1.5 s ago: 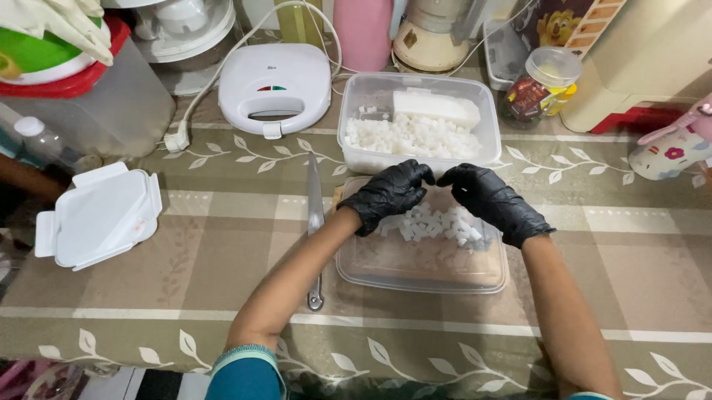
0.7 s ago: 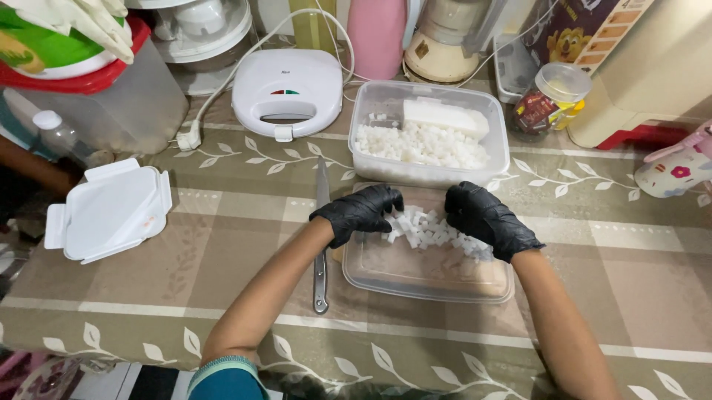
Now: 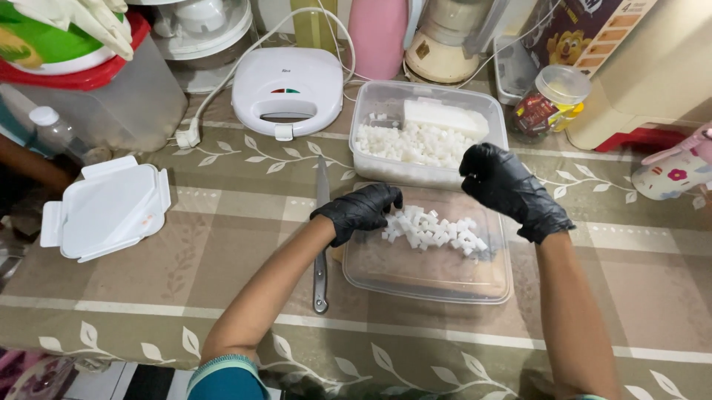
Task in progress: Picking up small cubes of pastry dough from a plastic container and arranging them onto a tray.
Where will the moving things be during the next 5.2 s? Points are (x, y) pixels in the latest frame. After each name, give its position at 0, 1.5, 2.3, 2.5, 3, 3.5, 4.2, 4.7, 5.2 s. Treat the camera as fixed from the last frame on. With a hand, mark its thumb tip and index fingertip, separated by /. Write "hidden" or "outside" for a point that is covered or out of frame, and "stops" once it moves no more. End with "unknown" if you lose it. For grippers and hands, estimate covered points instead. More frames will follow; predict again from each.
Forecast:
pinch of small white cubes: hidden hidden (446, 209) (459, 197) (472, 178) hidden hidden hidden hidden
left hand: (389, 223)/(401, 202) (411, 177)/(420, 159) (391, 214)/(400, 199) (391, 216)/(399, 201) (396, 222)/(399, 206) (389, 235)/(399, 217) (384, 226)/(404, 210) (401, 207)/(420, 173) (438, 150)/(443, 123)
right hand: (460, 184)/(460, 171) (447, 215)/(436, 206) (430, 216)/(427, 204) (440, 198)/(439, 187) (456, 170)/(452, 153) (475, 225)/(462, 213) (471, 222)/(461, 207) (459, 220)/(451, 209) (450, 222)/(445, 212)

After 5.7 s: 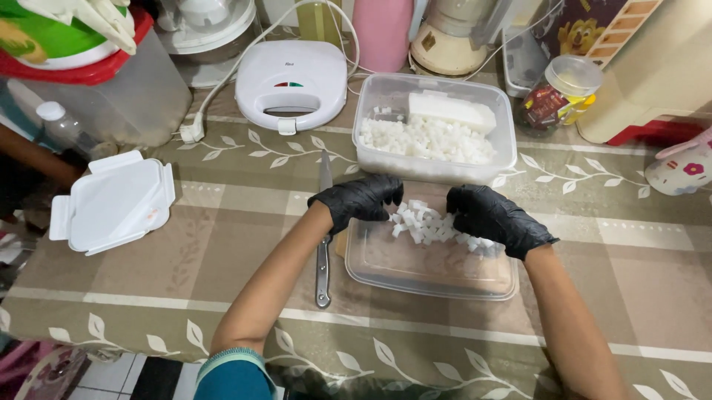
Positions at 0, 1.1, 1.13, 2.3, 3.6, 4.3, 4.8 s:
pinch of small white cubes: hidden hidden hidden hidden (417, 202) (422, 206) (429, 176)
left hand: (387, 217)/(401, 199) (391, 221)/(394, 211) (391, 221)/(394, 210) (395, 213)/(401, 201) (413, 209)/(425, 196) (423, 208)/(428, 197) (431, 182)/(439, 168)
right hand: (450, 217)/(446, 204) (435, 202)/(431, 189) (433, 204)/(431, 192) (477, 157)/(478, 141) (463, 215)/(463, 199) stops

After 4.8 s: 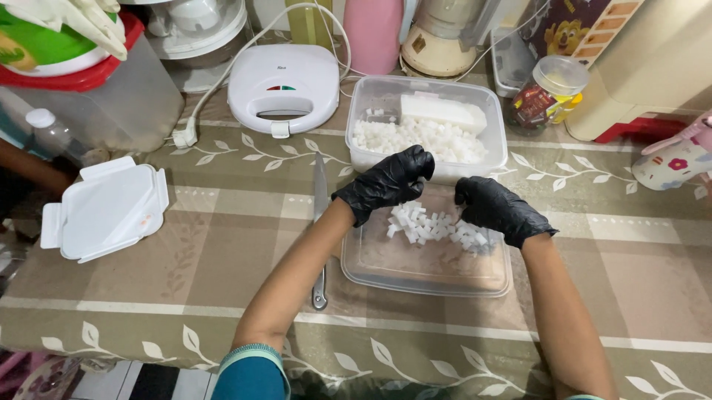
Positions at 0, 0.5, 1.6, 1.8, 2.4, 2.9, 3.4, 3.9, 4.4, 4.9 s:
pinch of small white cubes: (422, 179) (415, 149) hidden hidden hidden hidden hidden hidden hidden hidden
left hand: (424, 184)/(431, 170) (417, 152)/(422, 141) (397, 236)/(401, 209) (396, 225)/(403, 207) (392, 217)/(405, 192) (410, 152)/(415, 134) (399, 194)/(404, 178) (399, 226)/(394, 210) (396, 217)/(396, 212) (407, 160)/(408, 152)
right hand: (459, 216)/(457, 196) (459, 215)/(460, 199) (428, 223)/(427, 211) (422, 232)/(421, 218) (416, 221)/(415, 208) (424, 222)/(421, 208) (428, 216)/(425, 208) (465, 155)/(459, 141) (471, 205)/(457, 193) (462, 221)/(458, 208)

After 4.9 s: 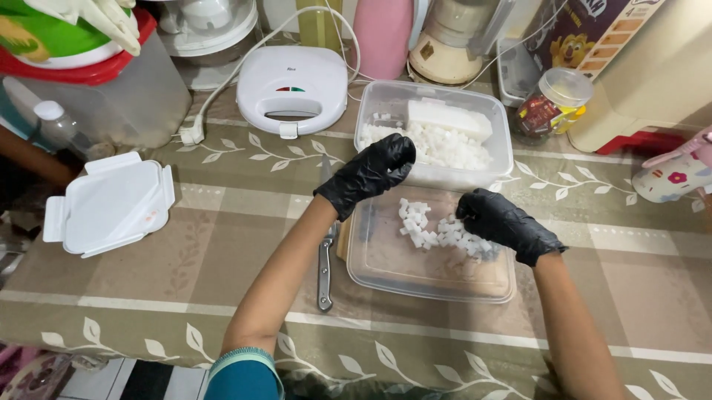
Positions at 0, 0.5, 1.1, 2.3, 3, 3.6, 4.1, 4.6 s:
pinch of small white cubes: hidden hidden hidden (427, 213) (498, 174) hidden hidden hidden
left hand: (413, 163)/(414, 155) (402, 149)/(405, 139) (402, 199)/(415, 188) (414, 192)/(420, 184) (416, 157)/(420, 141) (401, 218)/(412, 204) (409, 216)/(416, 204) (407, 214)/(418, 183)
right hand: (464, 225)/(461, 213) (462, 222)/(462, 214) (461, 186)/(464, 181) (425, 221)/(423, 208) (485, 164)/(480, 153) (462, 220)/(450, 210) (451, 226)/(444, 213) (462, 209)/(456, 199)

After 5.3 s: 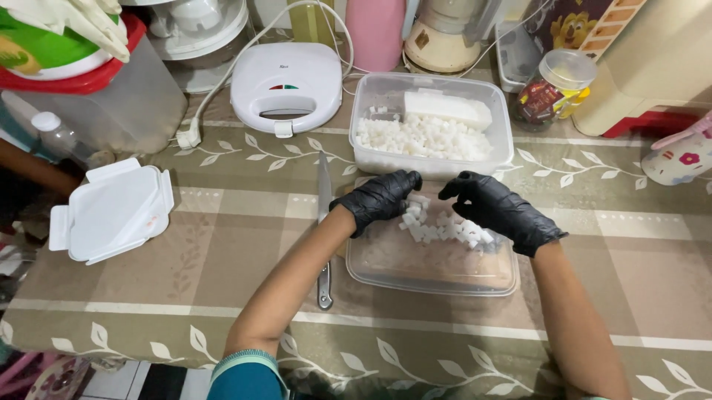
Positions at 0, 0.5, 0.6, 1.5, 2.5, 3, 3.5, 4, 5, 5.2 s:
pinch of small white cubes: hidden hidden hidden hidden hidden hidden hidden (446, 209) (490, 169) hidden
pinch of small white cubes: hidden hidden hidden hidden hidden hidden hidden (410, 198) (414, 172) (408, 158)
left hand: (412, 206)/(421, 174) (408, 206)/(420, 175) (409, 205)/(420, 174) (406, 198)/(426, 183) (409, 199)/(423, 176) (408, 205)/(419, 185) (416, 200)/(420, 188) (413, 200)/(420, 187) (413, 178)/(432, 162) (414, 160)/(418, 149)
right hand: (453, 206)/(445, 194) (443, 208)/(442, 199) (442, 208)/(441, 199) (473, 164)/(472, 153) (457, 207)/(450, 195) (482, 155)/(479, 126) (426, 212)/(418, 200) (428, 211)/(425, 203) (474, 158)/(468, 143) (446, 200)/(433, 186)

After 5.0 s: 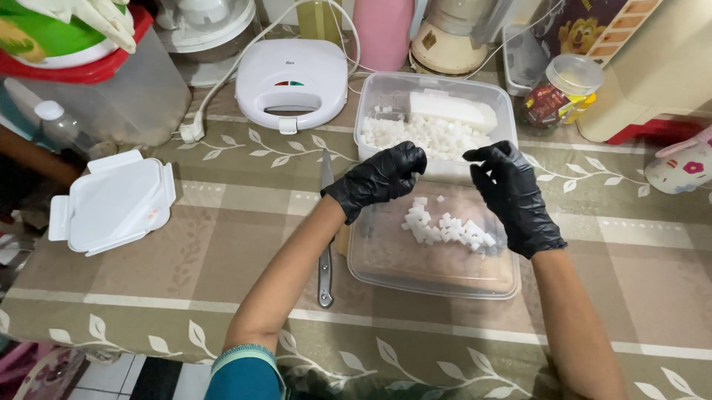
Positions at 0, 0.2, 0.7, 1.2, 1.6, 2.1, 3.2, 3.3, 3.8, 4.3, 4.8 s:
pinch of small white cubes: (415, 174) (409, 160) hidden hidden hidden hidden hidden hidden hidden hidden hidden
left hand: (413, 181)/(433, 165) (415, 162)/(420, 152) (423, 138)/(435, 117) (400, 224)/(408, 205) (409, 226)/(417, 208) (402, 208)/(416, 196) (407, 144)/(410, 137) (401, 145)/(407, 135) (378, 116)/(379, 102) (360, 103)/(361, 91) (359, 104)/(360, 95)
right hand: (475, 162)/(469, 147) (445, 204)/(433, 189) (440, 216)/(442, 206) (438, 214)/(434, 203) (437, 210)/(434, 200) (423, 217)/(417, 207) (463, 155)/(458, 139) (462, 145)/(453, 133) (414, 157)/(402, 137) (385, 121)/(377, 102) (396, 148)/(393, 142)

